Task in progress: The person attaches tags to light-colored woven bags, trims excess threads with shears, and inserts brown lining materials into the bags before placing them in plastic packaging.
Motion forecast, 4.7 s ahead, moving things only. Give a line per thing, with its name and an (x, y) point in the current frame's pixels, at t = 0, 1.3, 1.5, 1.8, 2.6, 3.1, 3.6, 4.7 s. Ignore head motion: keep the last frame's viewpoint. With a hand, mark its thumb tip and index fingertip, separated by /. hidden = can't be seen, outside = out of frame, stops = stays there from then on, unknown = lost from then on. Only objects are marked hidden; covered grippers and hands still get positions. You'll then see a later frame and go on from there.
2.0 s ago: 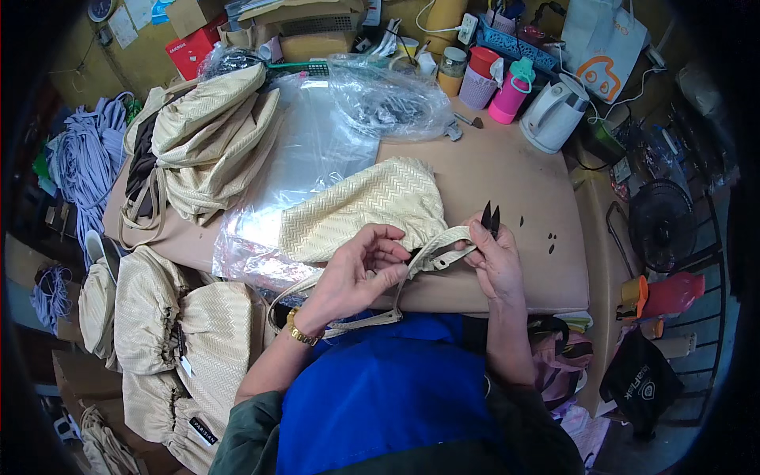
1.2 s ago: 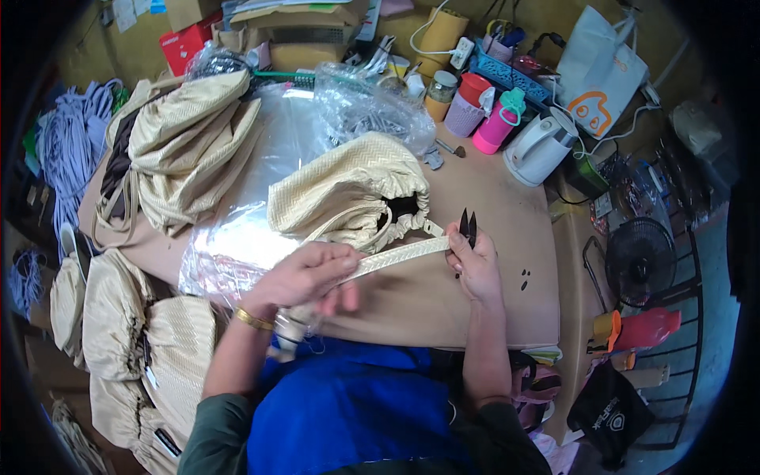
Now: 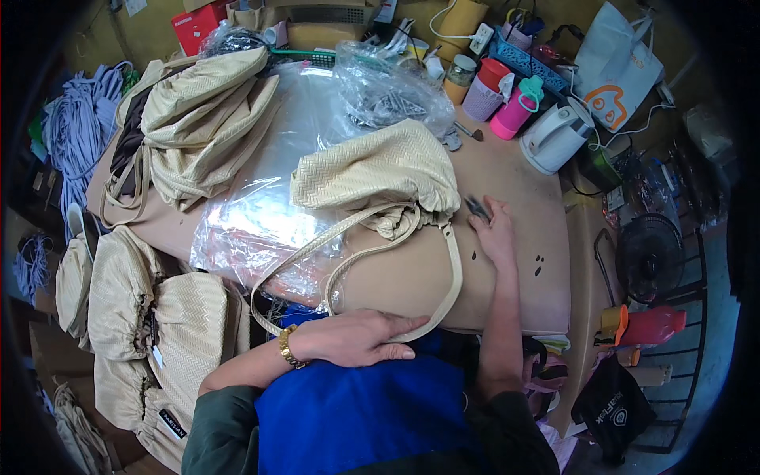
cream woven drawstring bag with strap: (378, 172) (344, 170) (343, 170) (341, 165) (339, 175) (334, 174) (332, 174) (326, 173)
black thread snips: (479, 210) (489, 211) (489, 211) (489, 211) (476, 192) hidden hidden hidden
left hand: (414, 356)/(428, 323) (382, 255)/(388, 217) (363, 258)/(366, 218) (354, 247)/(363, 220) (427, 299)/(435, 284) (424, 274)/(417, 274) (409, 251)/(414, 248) (388, 261)/(382, 257)
right hand: (483, 211)/(493, 197) (526, 266)/(520, 251) (544, 273)/(540, 264) (551, 278)/(545, 270) (478, 190)/(482, 191) (493, 239)/(496, 238) (422, 337)/(420, 330) (466, 359)/(478, 349)

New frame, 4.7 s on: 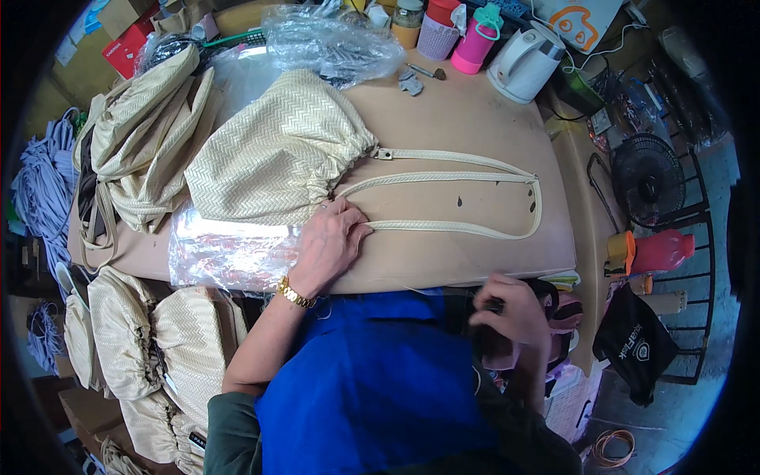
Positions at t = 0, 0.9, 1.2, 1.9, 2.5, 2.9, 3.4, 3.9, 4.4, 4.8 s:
left hand: (367, 227)/(360, 225) (357, 206)/(356, 211) (350, 175)/(352, 183) (310, 358)/(316, 334) (328, 234)/(313, 194) (322, 217)/(303, 189) (285, 204)/(280, 204) (281, 205)/(275, 197) (369, 152)/(377, 128) (309, 210)/(306, 189)
right hand: (472, 316)/(484, 304) (492, 317)/(488, 297) (349, 315)/(333, 300) (451, 99)/(452, 82) (396, 183)/(388, 163) (387, 147)/(373, 130) (342, 222)/(342, 209) (338, 219)/(340, 209) (394, 158)/(395, 147) (341, 223)/(344, 220)

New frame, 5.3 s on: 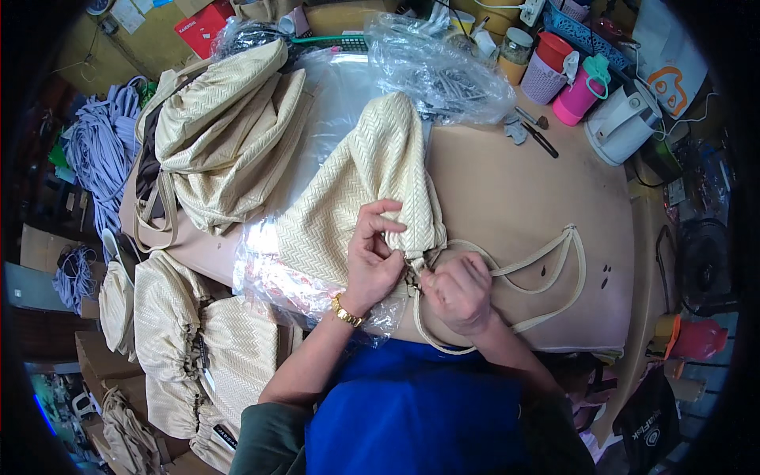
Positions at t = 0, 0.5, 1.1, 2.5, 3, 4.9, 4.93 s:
cream woven drawstring bag with strap: (362, 190) (377, 186) (447, 147) (474, 236) (471, 237) (494, 272) (493, 270)
metal awl: (526, 115) (526, 115) hidden hidden (592, 103) hidden hidden
left hand: (398, 248)/(398, 224) (423, 271)/(416, 227) (421, 152)/(426, 97) (419, 232)/(422, 166) (421, 180)/(416, 171) (440, 307)/(457, 278) (442, 307)/(458, 278)
right hand: (427, 273)/(436, 281) (515, 230)/(515, 218) (575, 142)/(570, 118) (522, 112)/(521, 111) (570, 98)/(585, 118) (522, 300)/(517, 287) (521, 304)/(514, 292)

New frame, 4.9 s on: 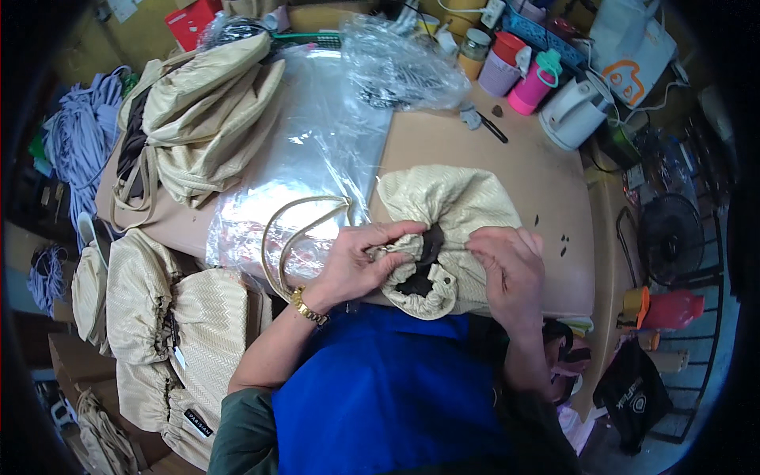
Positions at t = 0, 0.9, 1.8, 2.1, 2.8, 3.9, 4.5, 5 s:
cream woven drawstring bag with strap: (451, 228) (444, 223) (440, 248) (430, 250) (432, 234) (428, 234) (433, 236) (438, 227)
metal awl: hidden (463, 240) (426, 190) (448, 181) (458, 236) (456, 232) (470, 221) (475, 222)
left hand: (405, 257)/(418, 228) (408, 260)/(424, 224) (401, 253)/(384, 174) (409, 259)/(408, 222) (408, 253)/(405, 233) (409, 257)/(406, 233) (386, 243)/(418, 225) (398, 239)/(401, 210)
right hand: (479, 248)/(470, 235) (473, 252)/(454, 238) (411, 206)/(417, 198) (428, 195)/(422, 206) (471, 243)/(451, 232) (464, 241)/(435, 234) (468, 210)/(453, 214) (481, 239)/(459, 221)

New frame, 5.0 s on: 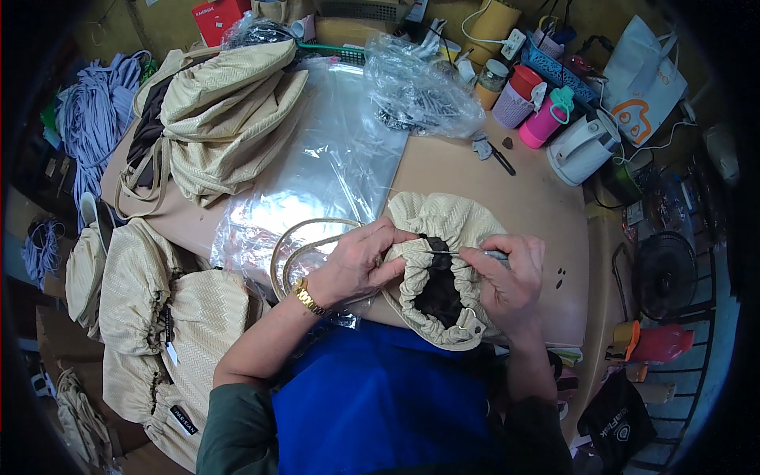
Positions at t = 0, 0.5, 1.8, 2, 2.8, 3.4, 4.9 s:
cream woven drawstring bag with strap: (445, 255) (443, 253) (441, 255) (440, 256) (440, 258) (436, 257) (512, 226)
metal awl: (481, 254) (480, 259) (466, 254) (469, 249) (452, 249) (456, 262) (510, 304)
left hand: (406, 264)/(411, 236) (401, 268)/(411, 242) (396, 262)/(410, 242) (397, 263)/(410, 243) (397, 269)/(407, 247) (398, 268)/(407, 248) (495, 282)/(540, 236)
right hand: (485, 270)/(467, 252) (480, 274)/(464, 254) (476, 263)/(454, 253) (480, 265)/(451, 250) (471, 264)/(439, 250) (463, 278)/(440, 258) (476, 288)/(541, 269)

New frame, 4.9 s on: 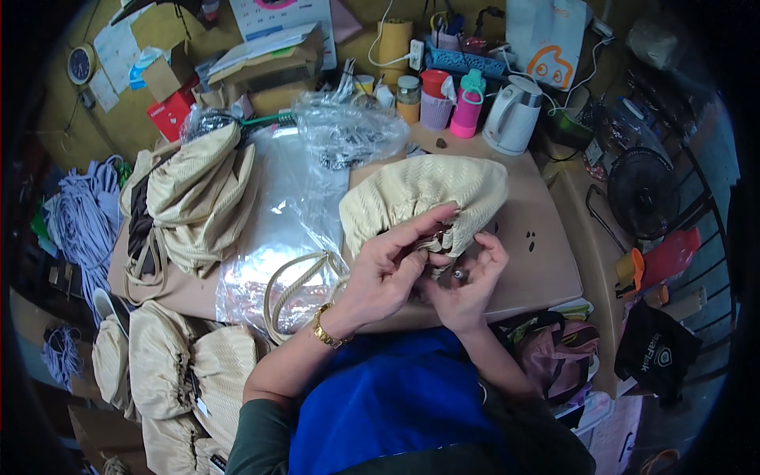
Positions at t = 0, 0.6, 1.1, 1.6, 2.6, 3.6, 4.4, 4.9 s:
cream woven drawstring bag with strap: (425, 208) (387, 217) (379, 215) (378, 214) (376, 211) stops
metal awl: (458, 274) (427, 224) (451, 267) (441, 263) (435, 258) (425, 258) (421, 256) (416, 255)
left hand: (423, 256)/(444, 204) (400, 279)/(401, 262) (382, 288)/(392, 247) (376, 289)/(389, 248) (375, 284)/(386, 246) (369, 283)/(383, 245) (374, 281)/(385, 240) (375, 279)/(385, 237)
right hand: (423, 271)/(474, 234) (407, 231)/(401, 213) (460, 276)/(435, 264) (451, 275)/(425, 263) (448, 268)/(421, 258) (437, 258)/(418, 255) (442, 260)/(414, 256) (440, 260)/(409, 254)

